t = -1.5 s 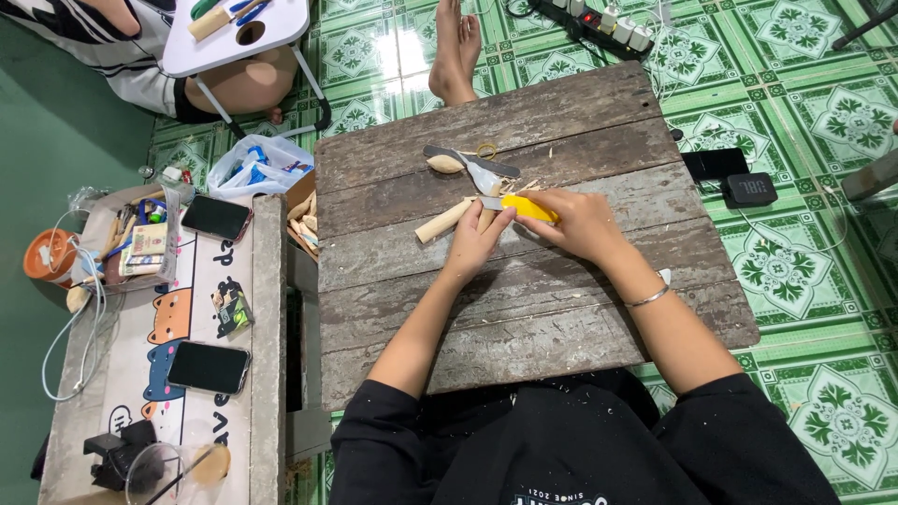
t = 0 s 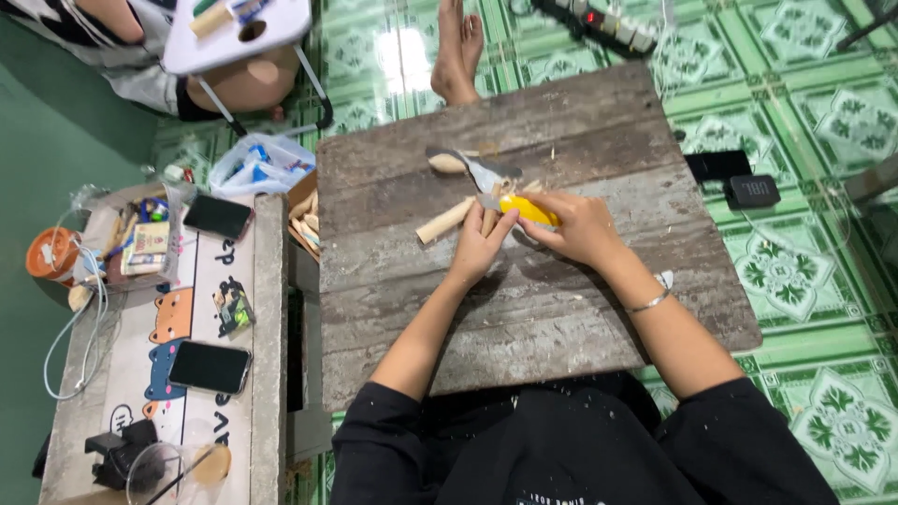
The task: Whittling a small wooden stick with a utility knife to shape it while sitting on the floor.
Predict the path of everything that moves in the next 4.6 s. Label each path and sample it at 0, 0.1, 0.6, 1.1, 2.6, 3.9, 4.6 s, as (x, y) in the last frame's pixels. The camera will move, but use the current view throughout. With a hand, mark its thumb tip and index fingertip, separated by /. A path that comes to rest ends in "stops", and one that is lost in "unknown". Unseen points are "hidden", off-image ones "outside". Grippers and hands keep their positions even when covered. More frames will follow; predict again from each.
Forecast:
left hand: (517, 213)/(502, 192) (521, 209)/(508, 196) (518, 212)/(504, 201) (518, 212)/(506, 203) (517, 201)/(504, 204) (515, 203)/(503, 200) (509, 202)/(496, 222)

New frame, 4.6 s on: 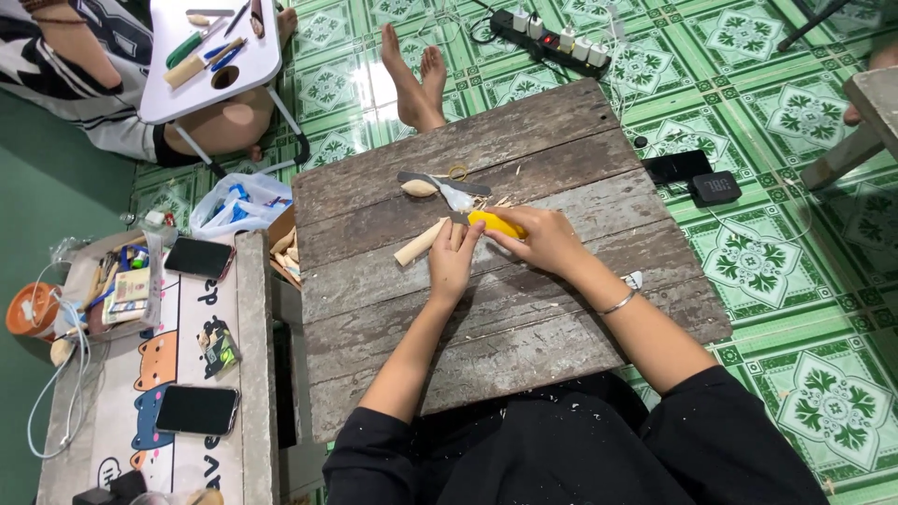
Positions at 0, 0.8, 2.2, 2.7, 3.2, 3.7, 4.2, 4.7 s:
yellow utility knife: (490, 223) (508, 203) hidden hidden (631, 494) (593, 483) (471, 213) (487, 231)
small tapered wooden stick: (457, 233) (448, 207) (294, 237) (289, 248) (312, 241) (343, 231) (396, 228) (438, 221)
left hand: (481, 219)/(471, 239) (431, 203)/(470, 151) (325, 243)/(319, 257) (320, 251)/(319, 257) (303, 243)/(330, 226) (334, 230)/(356, 198) (384, 214)/(416, 206) (476, 233)/(467, 215)
right hand: (492, 234)/(489, 211) (511, 227)/(500, 182) unknown

